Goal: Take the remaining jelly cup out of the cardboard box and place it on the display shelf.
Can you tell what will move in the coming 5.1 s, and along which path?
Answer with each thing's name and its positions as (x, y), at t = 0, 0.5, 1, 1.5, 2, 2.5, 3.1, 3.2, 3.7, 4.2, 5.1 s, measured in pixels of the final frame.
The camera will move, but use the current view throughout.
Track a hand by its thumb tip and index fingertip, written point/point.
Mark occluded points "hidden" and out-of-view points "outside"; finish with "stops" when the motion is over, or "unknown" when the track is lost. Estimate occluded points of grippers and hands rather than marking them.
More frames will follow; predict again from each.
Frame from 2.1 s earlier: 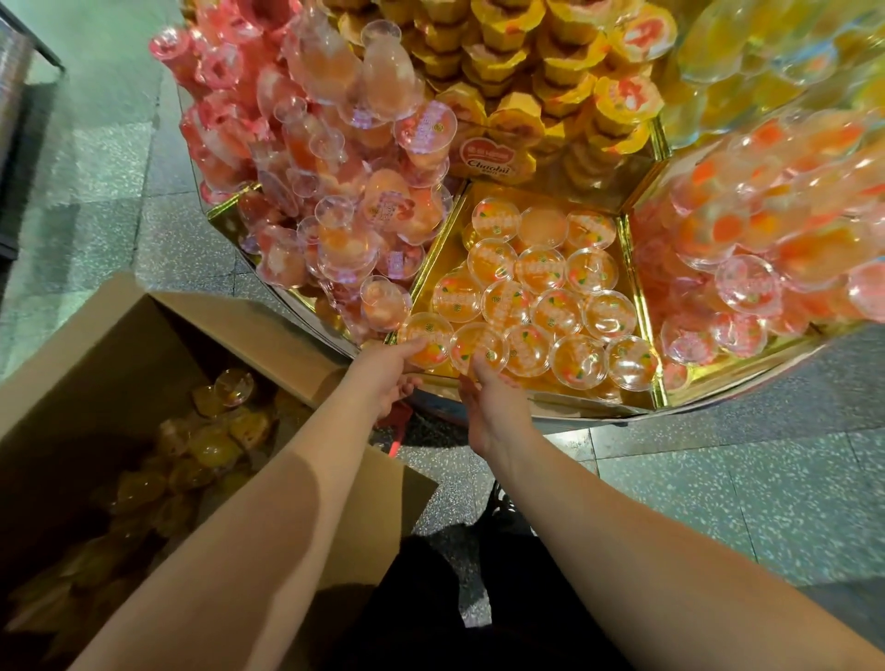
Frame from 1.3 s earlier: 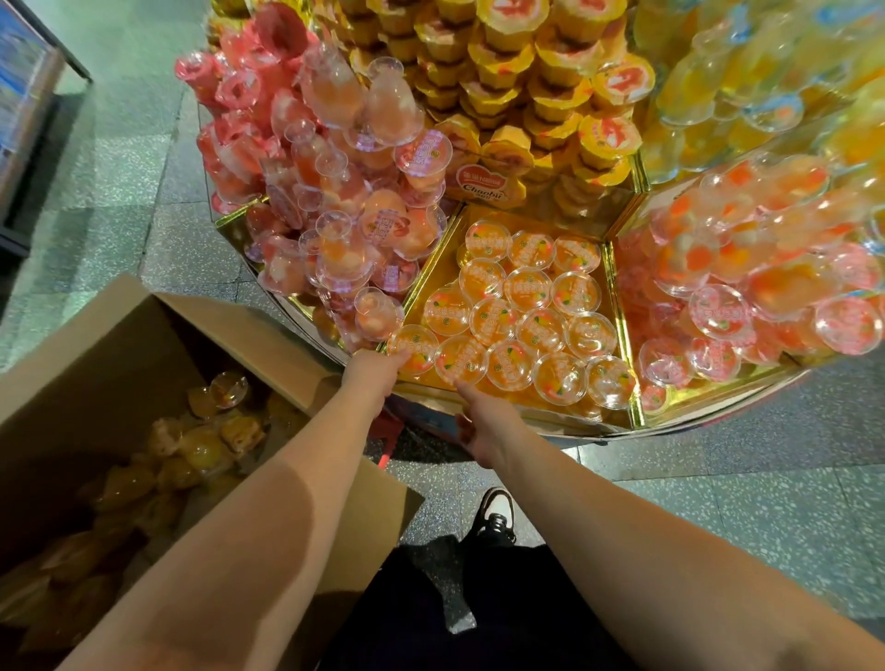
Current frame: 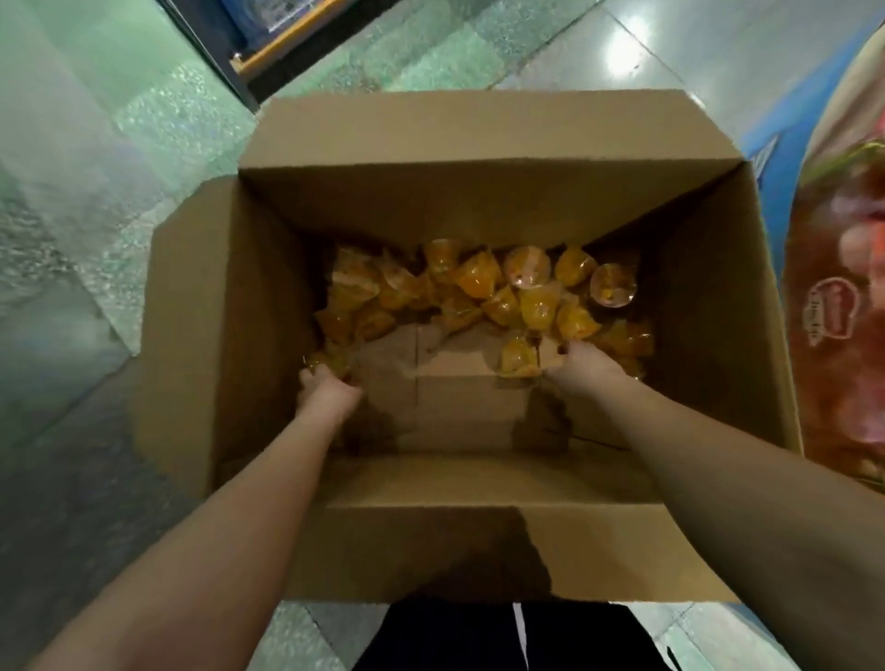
orange jelly cup: (326, 364) (329, 367) (362, 386) (619, 433) outside outside outside outside outside outside outside
orange jelly cup: (519, 356) (507, 358) (514, 389) (730, 435) outside outside outside outside outside outside outside
left hand: (358, 389)/(319, 363) (319, 383)/(322, 354) (370, 392)/(342, 382) (618, 415)/(613, 418) outside outside outside outside outside outside (468, 356)/(451, 357)
right hand: (547, 367)/(560, 348) (529, 385)/(505, 340) (528, 396)/(512, 356) (731, 443)/(732, 387) outside outside outside outside outside outside (650, 385)/(652, 380)

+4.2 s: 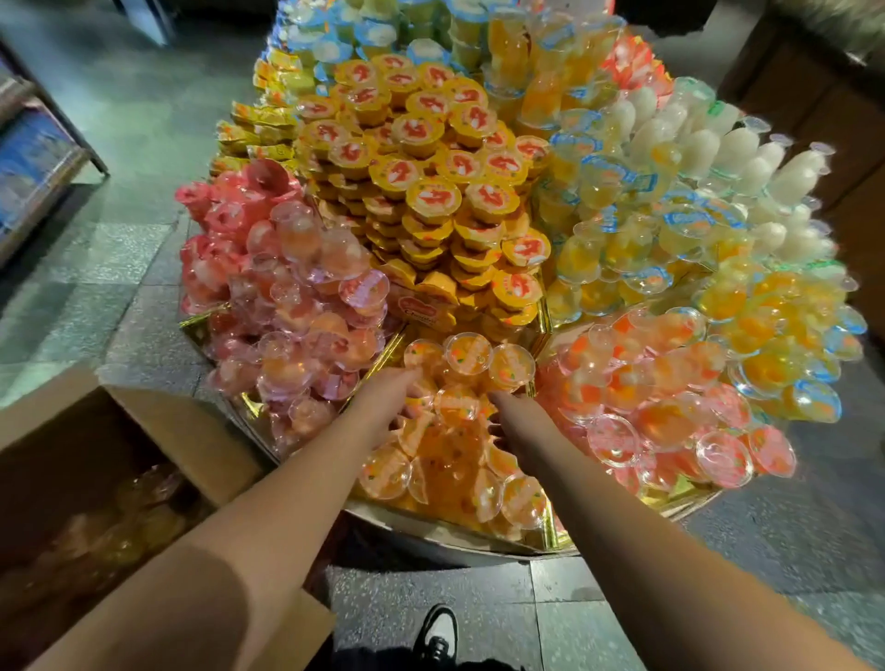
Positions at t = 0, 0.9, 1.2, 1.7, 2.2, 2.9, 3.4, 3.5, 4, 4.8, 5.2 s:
orange jelly cup: (41, 630) (41, 630) (41, 630) (44, 624) (29, 642) (64, 564) (313, 453) (345, 441) (408, 359) (419, 346) (415, 347)
orange jelly cup: (218, 529) (218, 529) (215, 528) (204, 564) (184, 581) (158, 514) (381, 451) (416, 447) (510, 412) (504, 403) (504, 405)
left hand: (420, 368)/(419, 382) outside (24, 651)/outside (46, 635)/(13, 622) (6, 652)/outside (51, 582)/(64, 568) (311, 459)/(315, 466) (344, 448)/(349, 459) (403, 369)/(407, 379) (416, 349)/(408, 359) (416, 349)/(410, 358)
right hand: (490, 390)/(493, 402) (160, 548)/(184, 533) (177, 543)/(228, 505) (183, 576)/(190, 543) (154, 593)/(185, 545) (129, 558)/(172, 473) (361, 484)/(393, 414) (398, 474)/(434, 411) (487, 424)/(537, 395) (477, 405)/(529, 388) (484, 426)/(537, 393)

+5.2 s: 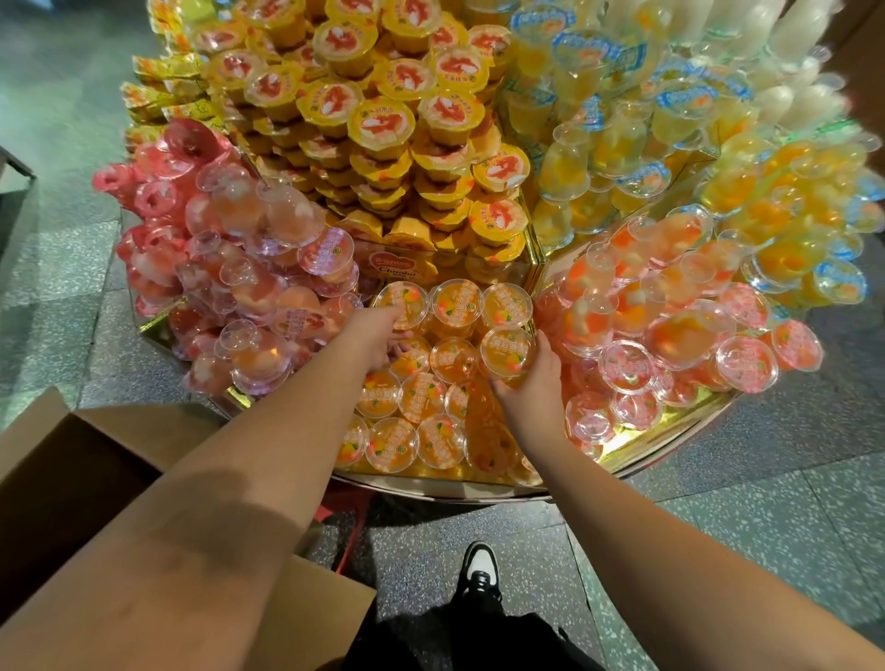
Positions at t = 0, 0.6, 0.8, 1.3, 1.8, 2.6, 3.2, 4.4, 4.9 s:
orange jelly cup: (64, 611) (64, 611) (64, 611) (64, 611) (64, 611) (64, 611) (54, 613) (188, 528) (379, 401)
orange jelly cup: (182, 536) (182, 536) (182, 536) (182, 536) (182, 536) (182, 536) (183, 549) (308, 463) (484, 405)
left hand: (401, 307)/(398, 318) (398, 318)/(408, 329) (398, 312)/(403, 319) (401, 326)/(400, 327) (164, 488)/(168, 477) (20, 663)/(50, 654) (45, 619)/(75, 609) (203, 522)/(220, 517) (391, 396)/(394, 410)
right hand: (489, 377)/(542, 331) (492, 388)/(543, 341) (491, 390)/(541, 341) (497, 394)/(544, 343) (227, 436)/(237, 397) (176, 568)/(178, 521) (209, 550)/(170, 542) (308, 468)/(313, 455) (479, 411)/(489, 402)

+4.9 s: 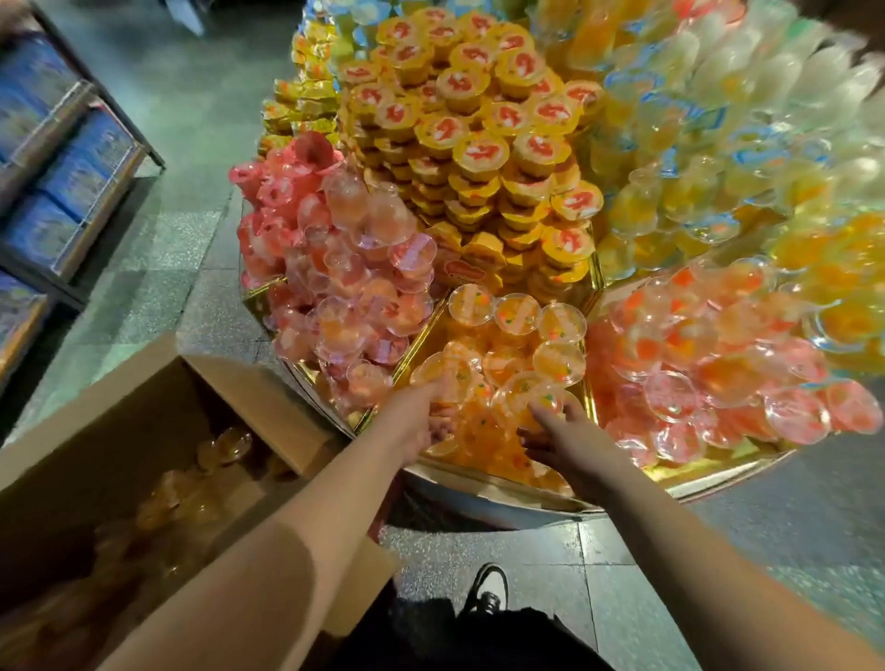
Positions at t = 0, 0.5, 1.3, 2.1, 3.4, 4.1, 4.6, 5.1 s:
orange jelly cup: (442, 379) (459, 343) (465, 342) (470, 336) stops
orange jelly cup: (532, 401) (510, 362) (511, 354) stops
orange jelly cup: (162, 509) (162, 509) (162, 509) (162, 509) (162, 509) (162, 509) (175, 509) (182, 506)
left hand: (451, 379)/(449, 395) (462, 345)/(453, 357) (462, 341)/(453, 352) (453, 348)/(458, 366) (382, 354)/(387, 352) (131, 560)/(140, 564) (162, 501)/(189, 504) (184, 500)/(203, 504)
right hand: (528, 405)/(536, 402) (507, 366)/(490, 378) (503, 357)/(486, 375) (503, 367)/(497, 381) (428, 381)/(436, 399) (231, 490)/(253, 488) (266, 440)/(268, 468) (261, 453)/(278, 473)

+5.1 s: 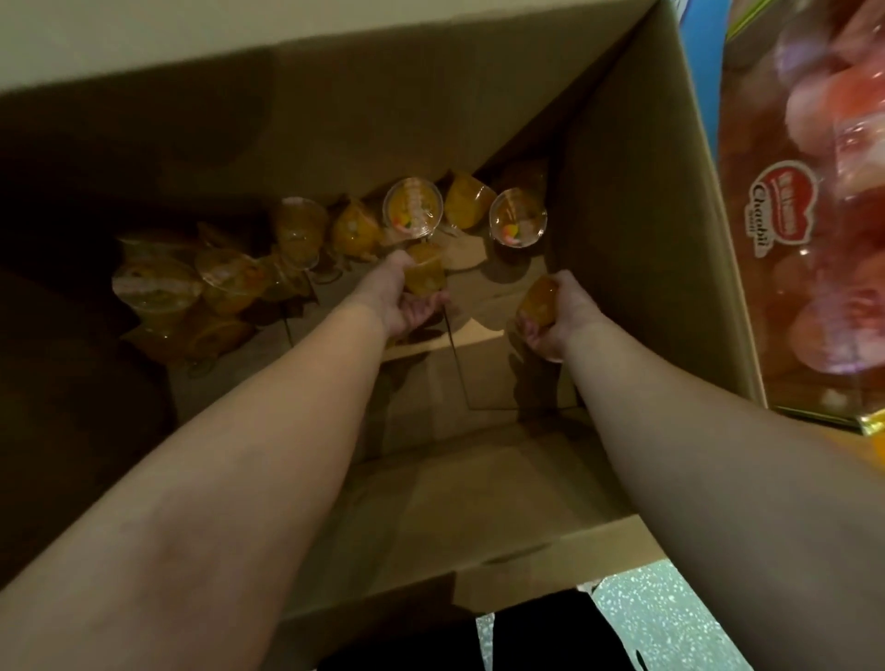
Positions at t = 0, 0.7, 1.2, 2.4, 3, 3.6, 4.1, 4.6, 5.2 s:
orange jelly cup: (423, 268) (829, 454) outside outside outside outside stops
orange jelly cup: (541, 302) outside outside outside outside outside stops
orange jelly cup: (517, 217) (517, 217) (517, 217) (517, 217) (517, 217) (517, 217) (517, 217) (517, 216) (516, 237)
left hand: (421, 256)/(433, 275) (745, 461)/(724, 421) outside outside outside outside (330, 399)/(329, 396) (371, 308)/(380, 341) (376, 309)/(373, 351)
right hand: (548, 267)/(538, 303) outside/(854, 380) outside outside outside outside (550, 319)/(553, 309) (514, 213)/(516, 238) (511, 245)/(514, 258)

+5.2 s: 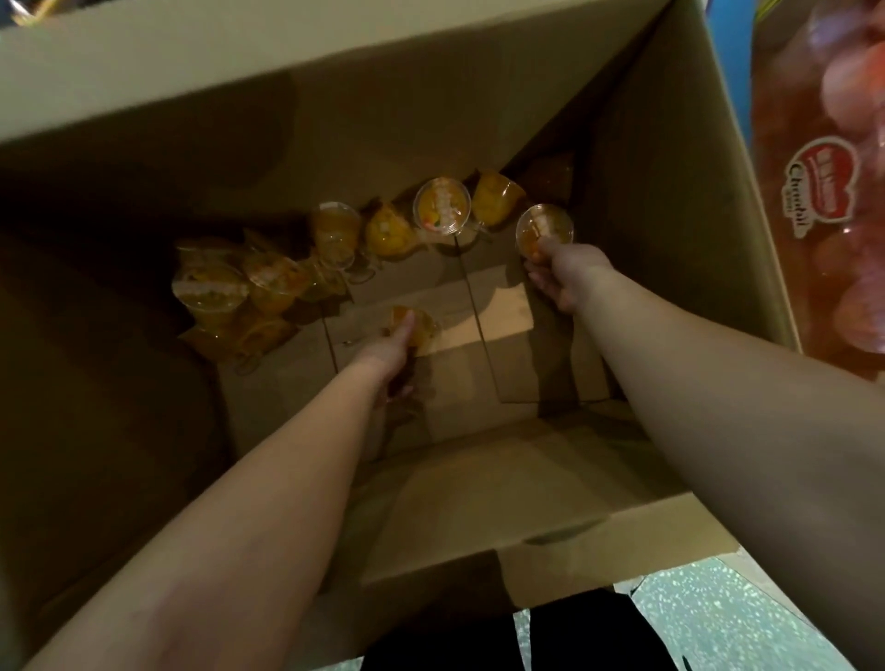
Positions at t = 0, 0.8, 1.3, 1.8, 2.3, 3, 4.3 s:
orange jelly cup: (412, 328) (434, 315) (772, 359) outside outside outside outside
orange jelly cup: (543, 232) (557, 262) outside outside outside outside outside
left hand: (410, 306)/(407, 347) (437, 306)/(445, 324) (758, 370)/(691, 326) outside outside outside (617, 325)/(567, 295)
right hand: (539, 240)/(543, 253) (549, 267)/(556, 262) outside/(857, 355) outside outside outside outside/(877, 347)

